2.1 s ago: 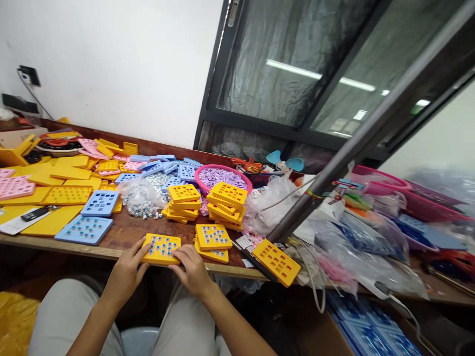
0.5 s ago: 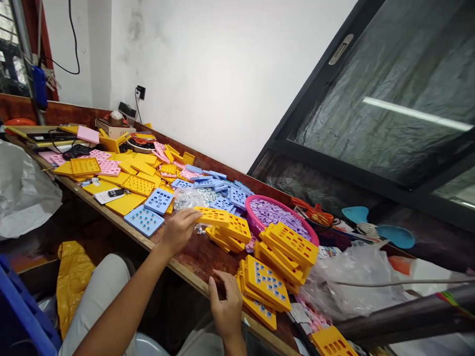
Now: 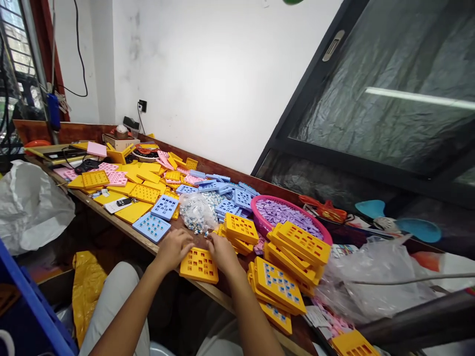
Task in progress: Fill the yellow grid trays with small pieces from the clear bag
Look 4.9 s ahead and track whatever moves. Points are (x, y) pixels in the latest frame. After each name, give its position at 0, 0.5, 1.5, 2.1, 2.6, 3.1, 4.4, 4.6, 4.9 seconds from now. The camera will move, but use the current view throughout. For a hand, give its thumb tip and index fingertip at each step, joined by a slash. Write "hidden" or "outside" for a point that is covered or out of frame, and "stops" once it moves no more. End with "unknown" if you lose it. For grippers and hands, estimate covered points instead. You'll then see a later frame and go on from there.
yellow grid tray: (199, 265) (199, 265) (199, 264) (198, 264) (194, 263) (193, 262) (202, 255) stops
left hand: (193, 243)/(195, 241) (195, 233)/(198, 232) (190, 247)/(194, 246) (194, 248)/(199, 247) (193, 248)/(199, 246) (194, 248)/(198, 248) (192, 245)/(195, 249) (193, 244)/(196, 247) (202, 253)/(201, 250)
right hand: (209, 241)/(206, 238) (208, 237)/(206, 236) (195, 247)/(196, 250) (196, 249)/(195, 250) (195, 255)/(196, 255) (198, 255)/(196, 256) (199, 210)/(197, 206) stops

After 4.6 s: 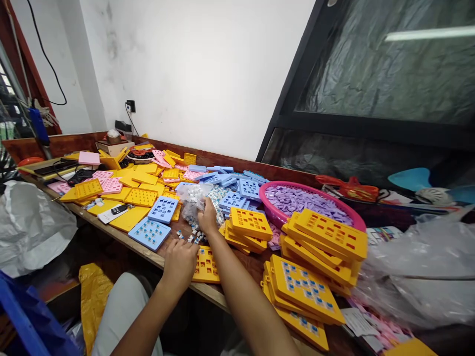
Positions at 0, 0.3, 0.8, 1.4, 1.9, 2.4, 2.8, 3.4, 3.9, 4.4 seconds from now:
yellow grid tray: (203, 264) (203, 264) (203, 264) (203, 264) (203, 264) (204, 263) (205, 266) (202, 276) (198, 269) (198, 271)
left hand: (195, 250)/(199, 253) (205, 259)/(204, 255) (190, 248)/(195, 241) (183, 242)/(185, 239) (187, 249)/(192, 243) (195, 258)/(195, 259) (200, 255)/(196, 256) (199, 263)/(198, 264) (192, 257)/(193, 262) (193, 257)/(196, 260)
right hand: (201, 211)/(199, 202) (201, 209)/(200, 203) (205, 208)/(202, 203) (202, 232)/(200, 234) (202, 234)/(200, 235) (217, 245)/(211, 244) (212, 245)/(206, 244) (210, 250)/(208, 248) (211, 256)/(210, 253) (207, 258)/(205, 258)

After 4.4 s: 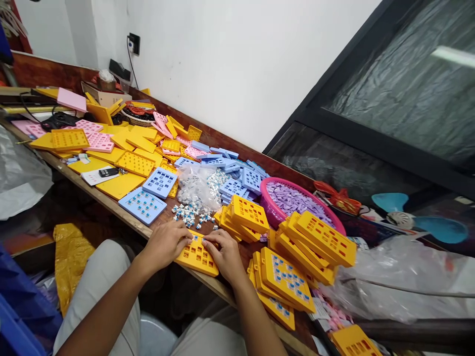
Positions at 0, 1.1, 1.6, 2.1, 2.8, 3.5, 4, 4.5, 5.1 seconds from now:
left hand: (190, 237)/(193, 240) (191, 240)/(190, 244) (190, 241)/(190, 245) (190, 240)/(191, 246) (192, 243)/(193, 246) stops
right hand: (204, 240)/(201, 239) (199, 230)/(195, 229) (212, 244)/(209, 249) (214, 256)/(211, 249) (208, 259)/(220, 258) (212, 250)/(216, 254) (197, 277)/(209, 265) (214, 228)/(210, 228) (215, 239)/(210, 238)

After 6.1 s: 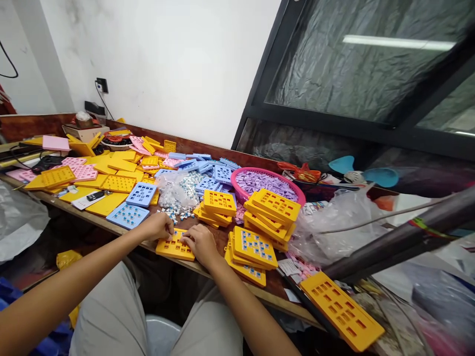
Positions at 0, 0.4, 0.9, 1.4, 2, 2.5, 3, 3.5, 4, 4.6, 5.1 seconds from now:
yellow grid tray: (177, 244) (177, 245) (178, 244) (176, 248) (177, 246) (178, 245) (176, 246) (180, 242) (178, 238) (182, 236) (186, 239)
left hand: (170, 239)/(171, 236) (172, 242)/(171, 242) (169, 239)/(170, 240) (169, 239)/(173, 240) (170, 237)/(173, 237) (175, 244)/(173, 243) (172, 222)/(175, 222) (174, 223)/(180, 223) (171, 236)/(177, 236) (178, 233)/(182, 236) (178, 241)/(180, 241)
right hand: (181, 238)/(184, 239) (182, 237)/(184, 241) (171, 257)/(177, 248) (185, 222)/(179, 220) (181, 227)/(179, 224) (180, 236)/(178, 237) (179, 241)/(180, 245) (182, 237)/(183, 240) (183, 234)/(183, 236) (186, 239)/(186, 238) (186, 218)/(187, 219)

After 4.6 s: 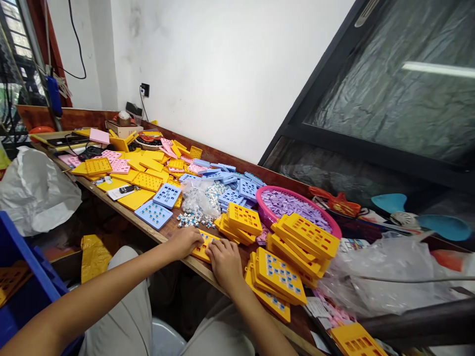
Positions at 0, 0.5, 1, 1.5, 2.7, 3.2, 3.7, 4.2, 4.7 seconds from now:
left hand: (200, 242)/(203, 246) (199, 250)/(201, 250) (186, 231)/(192, 230) (187, 230)/(190, 229) (198, 246)/(197, 246) (200, 246)/(199, 250) (201, 246)/(197, 249) (201, 246)/(200, 249) (202, 257)/(204, 252)
right hand: (207, 249)/(206, 248) (210, 227)/(209, 229) (210, 223)/(207, 226) (207, 245)/(206, 248) (200, 255)/(198, 246) (198, 223)/(196, 223) (192, 224)/(193, 225) (216, 249)/(215, 251) (217, 250)/(214, 250)

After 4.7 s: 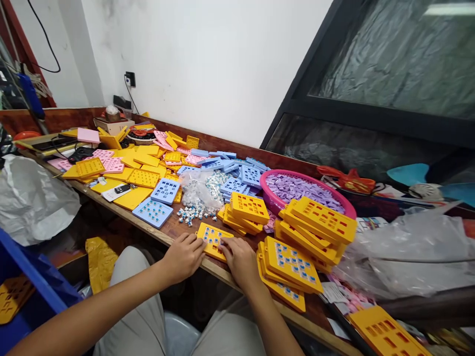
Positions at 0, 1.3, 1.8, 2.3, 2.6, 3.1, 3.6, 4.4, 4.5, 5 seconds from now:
left hand: (206, 254)/(209, 248) (185, 222)/(187, 223) (186, 222)/(188, 220) (214, 250)/(215, 250) (214, 248)/(214, 249) (217, 245)/(213, 248) (214, 252)/(214, 250) (183, 222)/(187, 224) (183, 222)/(188, 223) (180, 220)/(187, 219)
right hand: (222, 244)/(219, 244) (190, 223)/(190, 223) (222, 250)/(218, 248) (224, 256)/(217, 252) (221, 253)/(217, 250) (219, 251)/(214, 251) (220, 250)/(216, 250) (197, 224)/(195, 222) (192, 218)/(190, 218) (190, 217)/(190, 216)

